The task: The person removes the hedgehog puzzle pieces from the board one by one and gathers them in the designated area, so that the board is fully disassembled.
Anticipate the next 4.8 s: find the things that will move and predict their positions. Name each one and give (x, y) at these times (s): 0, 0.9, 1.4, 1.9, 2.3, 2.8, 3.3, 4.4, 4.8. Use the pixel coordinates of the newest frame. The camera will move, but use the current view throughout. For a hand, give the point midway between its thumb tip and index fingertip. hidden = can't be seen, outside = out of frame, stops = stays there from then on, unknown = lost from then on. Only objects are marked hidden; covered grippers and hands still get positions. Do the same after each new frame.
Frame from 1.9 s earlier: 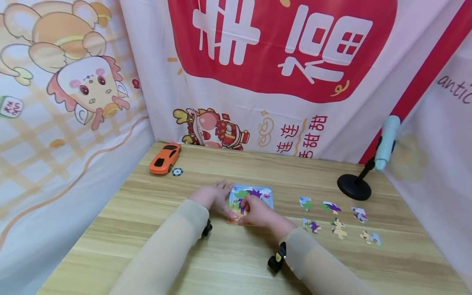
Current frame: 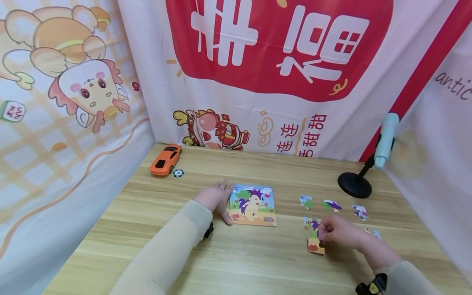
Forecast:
beige puzzle edge piece with hedgehog body: (252, 218) (252, 218) (252, 218) (251, 218) (252, 217) (252, 214) (263, 214) (347, 256) (348, 255)
right hand: (316, 237) (291, 216) (255, 213) (251, 215) (251, 215) (255, 210) (267, 209) (346, 248) (349, 247)

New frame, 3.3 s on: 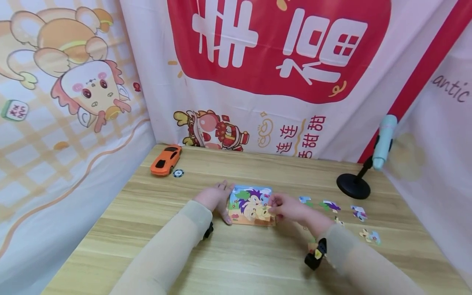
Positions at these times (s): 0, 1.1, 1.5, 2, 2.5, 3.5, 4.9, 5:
beige puzzle edge piece with hedgehog body: (262, 214) (345, 255) stops
puzzle corner piece with green bush and purple rock: (268, 219) (268, 219) (268, 219) (268, 219) (268, 219) (268, 219) (345, 214) (359, 222)
right hand: (266, 209) (344, 248) (347, 247) (319, 214) (269, 204) (259, 213) (339, 203) (352, 210)

